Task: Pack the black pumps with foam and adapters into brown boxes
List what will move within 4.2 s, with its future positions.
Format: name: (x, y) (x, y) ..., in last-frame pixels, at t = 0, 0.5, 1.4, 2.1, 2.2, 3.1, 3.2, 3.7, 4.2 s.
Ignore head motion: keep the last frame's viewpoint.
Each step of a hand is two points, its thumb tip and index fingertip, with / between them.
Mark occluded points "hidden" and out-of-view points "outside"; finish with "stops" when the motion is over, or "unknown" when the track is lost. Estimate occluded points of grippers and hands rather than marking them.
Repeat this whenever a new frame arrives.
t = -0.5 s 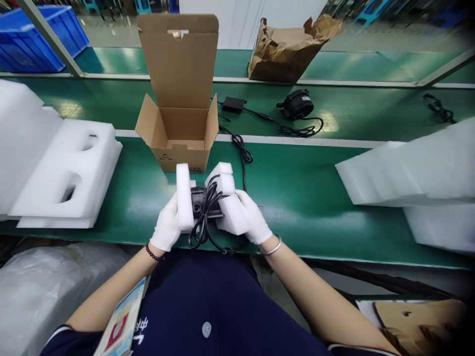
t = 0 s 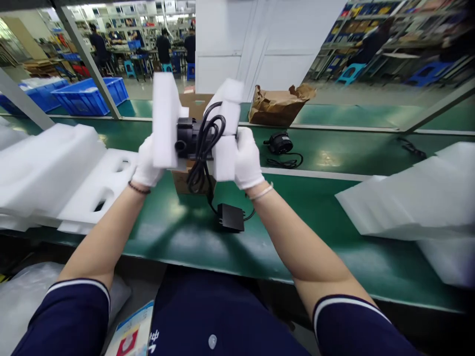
black pump: (194, 139) (193, 157) (201, 170) stops
white foam end cap: (188, 183) (182, 156) (208, 190) stops
white slotted foam end cap: (226, 131) (212, 156) (229, 163) stops
black power adapter with cable: (231, 218) (231, 218) (219, 223) (249, 146) (222, 129) hidden hidden hidden hidden
right hand: (227, 140)/(224, 141) (213, 154)/(206, 150) (236, 251)/(235, 251) (247, 153)/(258, 138) (222, 141)/(234, 122) (205, 176)/(205, 174) (207, 178)/(206, 175) (238, 197)/(246, 204) (226, 186)/(232, 190)

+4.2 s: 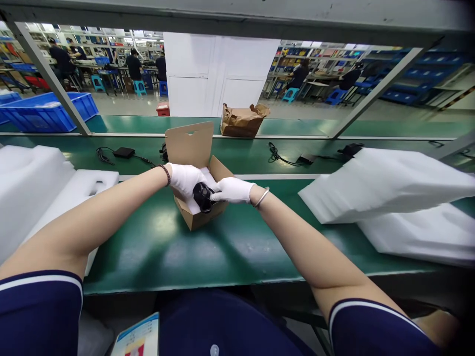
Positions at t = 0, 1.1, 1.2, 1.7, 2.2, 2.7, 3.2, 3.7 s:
brown cardboard box: (199, 198) (199, 198) (199, 198) (199, 198) (199, 198) (207, 190) stops
left hand: (195, 205)/(209, 196) (194, 201)/(204, 195) (194, 199)/(203, 193) (199, 185)/(196, 188) (192, 215)/(173, 186) (206, 211)/(211, 198) (199, 189)/(181, 175) (200, 210)/(195, 201)
right hand: (210, 199)/(215, 201) (211, 200)/(214, 195) (212, 200)/(213, 195) (208, 196)/(201, 182) (197, 199)/(190, 197) (218, 168)/(217, 154) (227, 192)/(217, 177) (219, 206)/(218, 200)

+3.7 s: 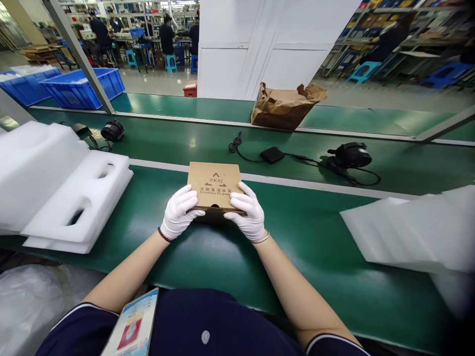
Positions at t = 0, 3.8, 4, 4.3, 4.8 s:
brown cardboard box: (215, 192) (88, 126) stops
brown cardboard box: hidden (220, 215) (221, 248) (236, 266) (238, 253)
left hand: (202, 212)/(197, 202) (256, 182)/(250, 186) (201, 330)/(222, 276) (220, 323)/(239, 285) (214, 300)/(228, 251)

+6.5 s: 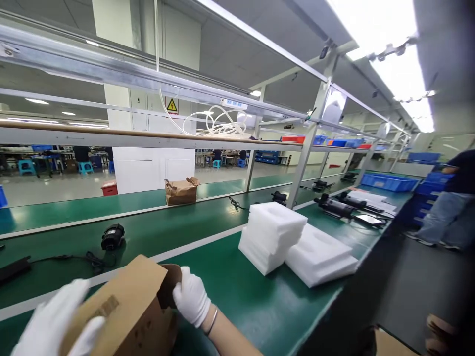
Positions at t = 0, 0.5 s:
right hand: (175, 287)/(171, 278) (165, 227)/(173, 226)

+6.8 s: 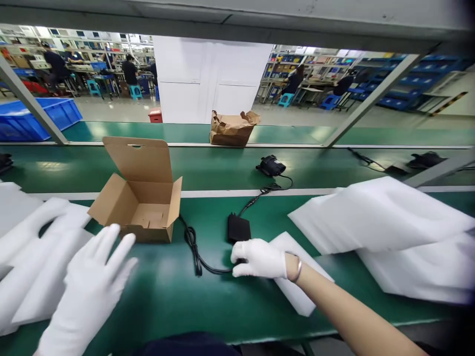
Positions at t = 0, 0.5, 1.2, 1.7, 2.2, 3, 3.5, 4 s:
black pump: (271, 166) (261, 164) (250, 169) (141, 313) outside (164, 259) (148, 272) (143, 273)
black power adapter with cable: (239, 229) (233, 238) stops
white slotted foam end cap: (298, 274) (298, 274) (298, 274) (284, 277) (198, 248) (195, 236) (194, 232) (198, 236)
right hand: (231, 260)/(235, 257) (257, 170)/(273, 161) (256, 182)/(248, 168) (258, 250)/(271, 260) (191, 287)/(195, 251) unknown

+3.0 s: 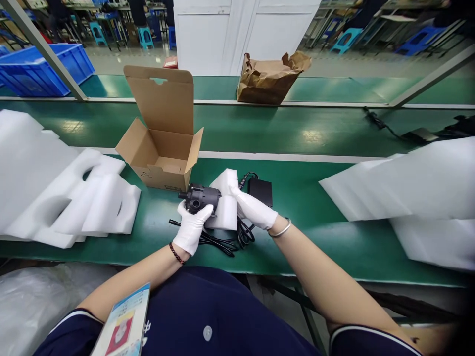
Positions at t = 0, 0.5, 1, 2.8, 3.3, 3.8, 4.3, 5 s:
black pump: (202, 200) (189, 207) (189, 204) (202, 203) (216, 222) (224, 218) (227, 200) (222, 205)
white slotted foam end cap: (226, 187) (222, 186) (226, 190) (227, 184) (234, 203) (238, 204) (234, 189) (236, 205)
white foam end cap: (113, 205) (113, 205) (103, 201) hidden (198, 210) stops
left hand: (211, 204)/(191, 200) (218, 220)/(201, 207) (110, 220)/(89, 213) unknown

